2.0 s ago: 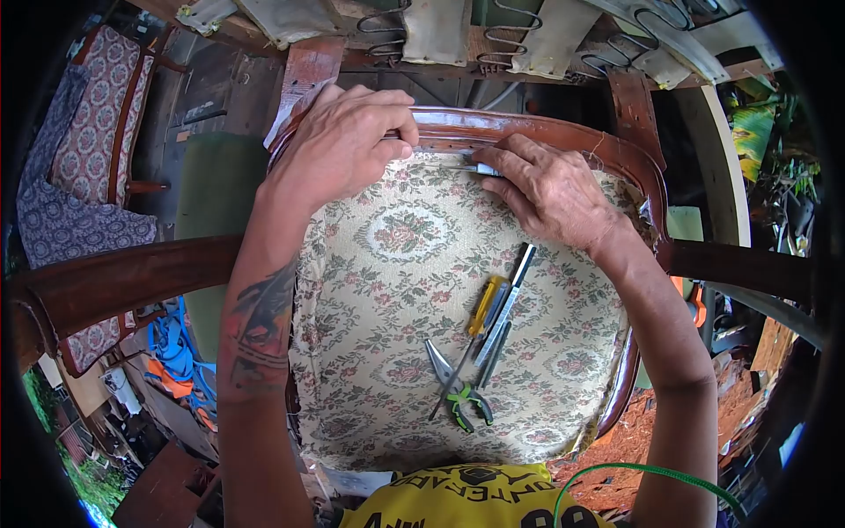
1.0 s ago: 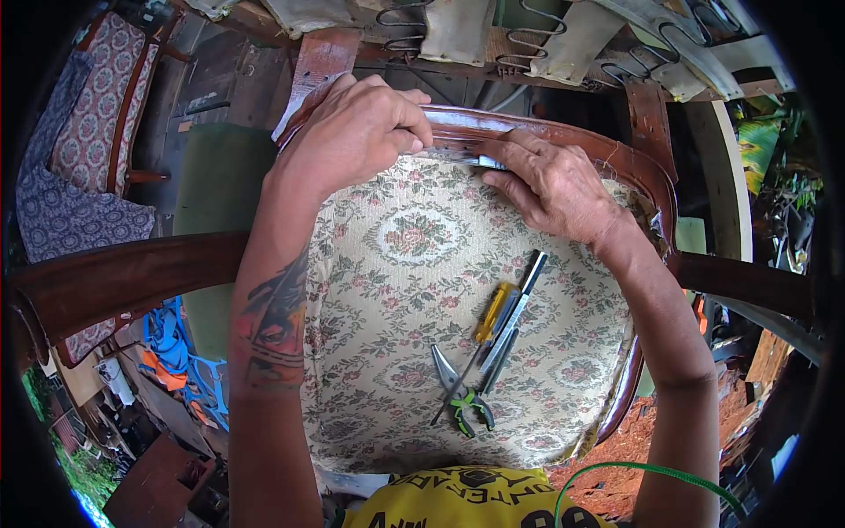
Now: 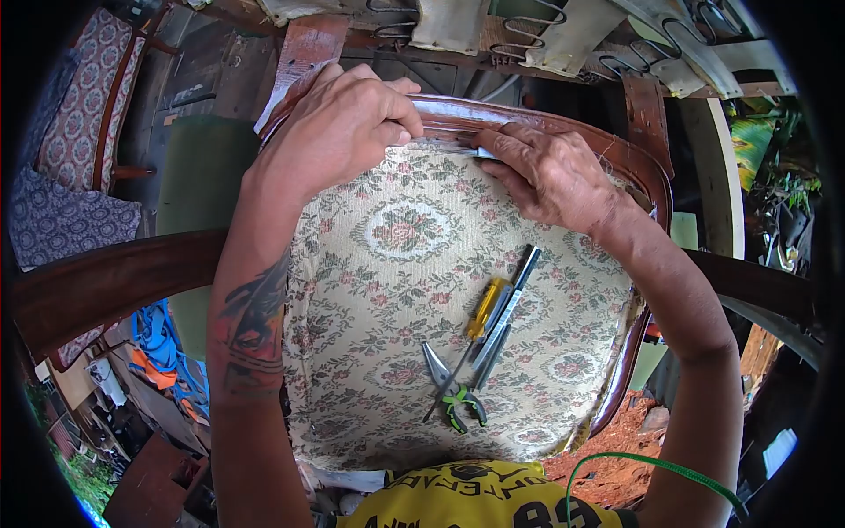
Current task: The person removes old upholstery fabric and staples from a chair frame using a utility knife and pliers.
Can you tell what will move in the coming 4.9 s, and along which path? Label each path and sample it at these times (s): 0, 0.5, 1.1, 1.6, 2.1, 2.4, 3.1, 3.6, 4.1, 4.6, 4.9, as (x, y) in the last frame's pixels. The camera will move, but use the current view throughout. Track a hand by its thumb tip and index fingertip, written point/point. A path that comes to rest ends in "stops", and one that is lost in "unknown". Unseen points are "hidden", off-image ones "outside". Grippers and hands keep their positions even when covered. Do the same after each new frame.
utility knife: (485, 153) (500, 154) (472, 163) (471, 161) (540, 165) (542, 182) (515, 166) (509, 160) (507, 160) (512, 158) (530, 160)
left hand: (400, 133)/(407, 124) (385, 136)/(389, 125) (376, 126)/(367, 123) (376, 126)/(368, 124) (399, 136)/(393, 129) (426, 146)/(418, 140) (419, 135)/(415, 133) stops
right hand: (498, 169)/(483, 135) (513, 167)/(499, 136) (477, 177)/(477, 150) (477, 176)/(471, 146) (536, 183)/(537, 157) (544, 196)/(541, 168) (519, 180)/(513, 153) (515, 176)/(507, 148) (512, 176)/(503, 148) (523, 171)/(507, 144) (538, 174)/(525, 148)

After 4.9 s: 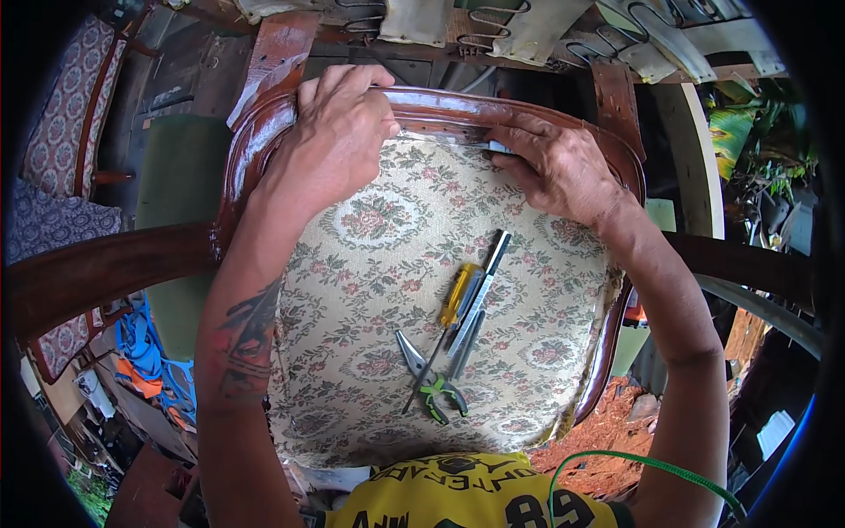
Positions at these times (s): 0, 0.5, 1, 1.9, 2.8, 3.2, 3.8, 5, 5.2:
utility knife: (498, 147) (508, 147) (519, 143) (535, 147) (561, 155) (575, 156) (593, 159) (612, 171) (612, 172)
left hand: (382, 123)/(380, 120) (376, 124)/(378, 123) (383, 123)/(380, 119) (447, 135)/(432, 131) (443, 135)/(430, 130) (441, 136)/(428, 132) (440, 134)/(427, 130) (543, 154)/(541, 144) (539, 147)/(538, 144)
right hand: (506, 160)/(493, 134) (517, 163)/(502, 134) (531, 155)/(515, 129) (549, 157)/(539, 136) (574, 165)/(568, 147) (589, 168)/(578, 145) (609, 172)/(590, 139) (636, 188)/(616, 154) (635, 187)/(614, 151)

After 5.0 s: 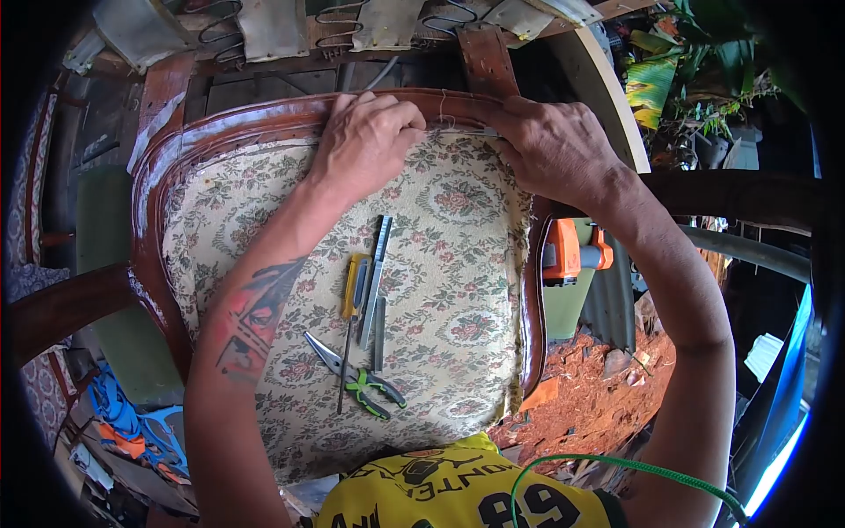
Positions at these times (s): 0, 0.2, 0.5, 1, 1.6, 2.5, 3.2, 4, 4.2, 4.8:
utility knife: (490, 132) (489, 132) (497, 132) (506, 137) (512, 144) (519, 141) (526, 142) (527, 151) (531, 156) (528, 168)
left hand: (414, 133)/(411, 123) (410, 127)/(409, 124) (408, 126)/(407, 125) (408, 124)/(407, 123) (461, 115)/(460, 106) (491, 117)/(491, 110) (436, 126)/(434, 126) (458, 127)/(453, 125) (455, 124)/(449, 124) (475, 126)/(472, 120)
right hand: (519, 143)/(491, 114) (518, 142)/(487, 111) (522, 138)/(481, 108) (530, 146)/(488, 113) (539, 156)/(531, 143) (542, 152)/(536, 139) (552, 153)/(539, 141) (558, 171)/(548, 153) (556, 174)/(549, 158) (548, 193)/(549, 174)

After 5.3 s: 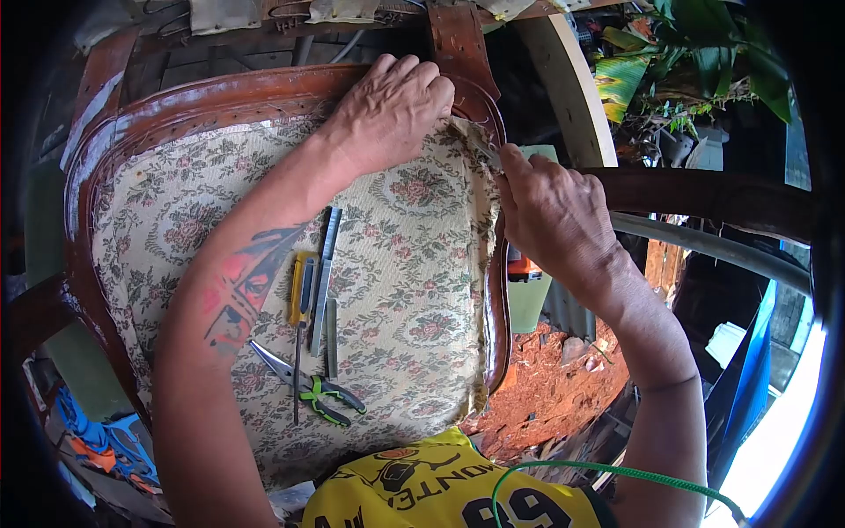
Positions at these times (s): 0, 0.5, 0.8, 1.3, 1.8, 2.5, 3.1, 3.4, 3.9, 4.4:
utility knife: (496, 161) (492, 154) (497, 158) (497, 169) (500, 180) (492, 201) (490, 207) (488, 219) (483, 238) (483, 261)
frayed strip of floral fabric: (483, 166) (481, 162) (485, 144) (490, 145) (491, 149) (494, 160) (497, 171) (494, 173) (493, 183) (493, 188)
left hand: (416, 106)/(433, 102) (480, 133)/(483, 124) (486, 126)/(483, 122) (491, 128)/(481, 123) (491, 123)/(481, 121) (493, 126)/(484, 120) (494, 145)/(487, 129) (498, 144)/(486, 124) stops
right hand: (507, 180)/(512, 160) (516, 197)/(520, 173) (510, 180)/(514, 162) (512, 201)/(516, 180) (506, 201)/(515, 193) (491, 220)/(502, 220) (484, 221)/(498, 229) (479, 231)/(491, 234) (473, 249)/(487, 240) (473, 273)/(486, 263)

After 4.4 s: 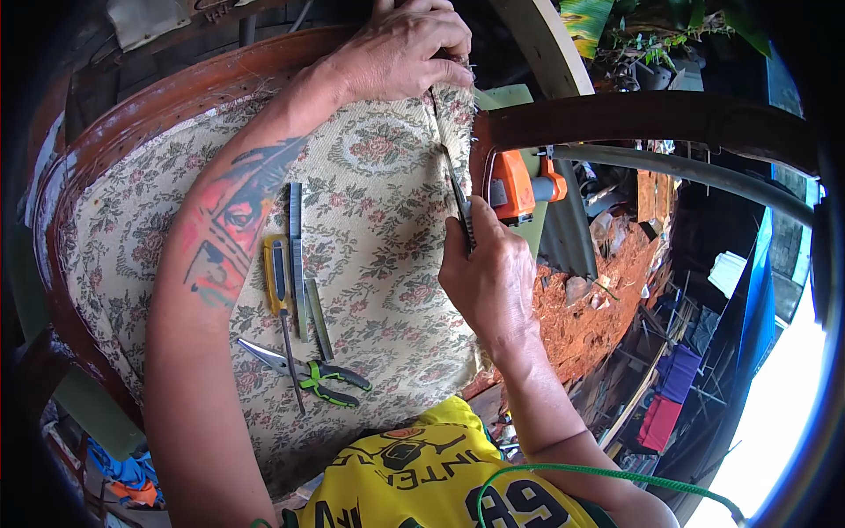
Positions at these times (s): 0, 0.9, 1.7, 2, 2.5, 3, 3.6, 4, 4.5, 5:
utility knife: (463, 211) (472, 237) (472, 151) (461, 150) (479, 175) (485, 160) (452, 108) (446, 104) (542, 303) (524, 379)
frayed strip of floral fabric: (457, 129) (459, 131) (457, 107) (456, 107) (459, 114) (450, 100) (445, 82) (454, 79) (479, 147) (439, 170)
left hand: (465, 81)/(449, 65) (463, 85)/(452, 69) (463, 79)/(454, 68) (465, 79)/(455, 68) (465, 81)/(456, 68) (422, 68)/(410, 51) (427, 57)/(419, 54) (435, 54)/(427, 50) (474, 115)/(480, 100) (419, 207)/(392, 183)
right hand: (454, 225)/(466, 212) (463, 253)/(475, 236) (467, 166)/(483, 166) (454, 163)/(472, 166) (485, 189)/(497, 195) (482, 173)/(493, 159) (463, 129)/(477, 131) (464, 126)/(473, 127) (535, 319)/(533, 299) (520, 399)/(508, 385)

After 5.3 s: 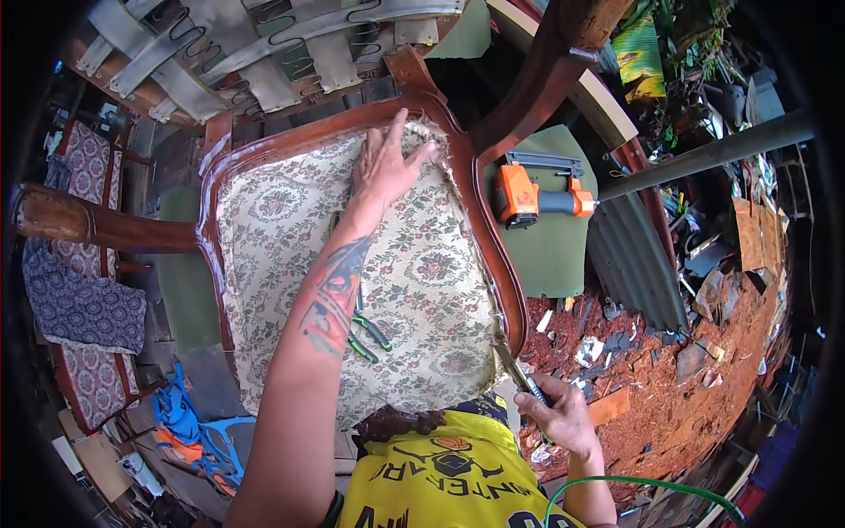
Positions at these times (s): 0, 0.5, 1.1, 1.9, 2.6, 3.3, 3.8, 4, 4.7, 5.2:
utility knife: (523, 380) (520, 347) (485, 341) (473, 253) (462, 223) (454, 222) (452, 228) (457, 229) (467, 253) (473, 262)
frayed strip of floral fabric: (432, 143) (437, 150) (432, 184) (458, 178) (461, 172) (463, 173) (464, 177) (464, 178) (464, 187) (465, 187)
left hand: (430, 147)/(396, 110) (419, 154)/(410, 130) (443, 181)/(448, 163) (459, 178)/(457, 167) (458, 172)/(461, 168) stops
right hand: (516, 398)/(515, 386) (509, 354)/(505, 350) (467, 352)/(477, 339) (464, 260)/(475, 237) (453, 233)/(465, 215) (447, 228)/(457, 216) (447, 240)/(457, 227) (453, 244)/(461, 231) (466, 266)/(473, 242) (472, 274)/(479, 248)

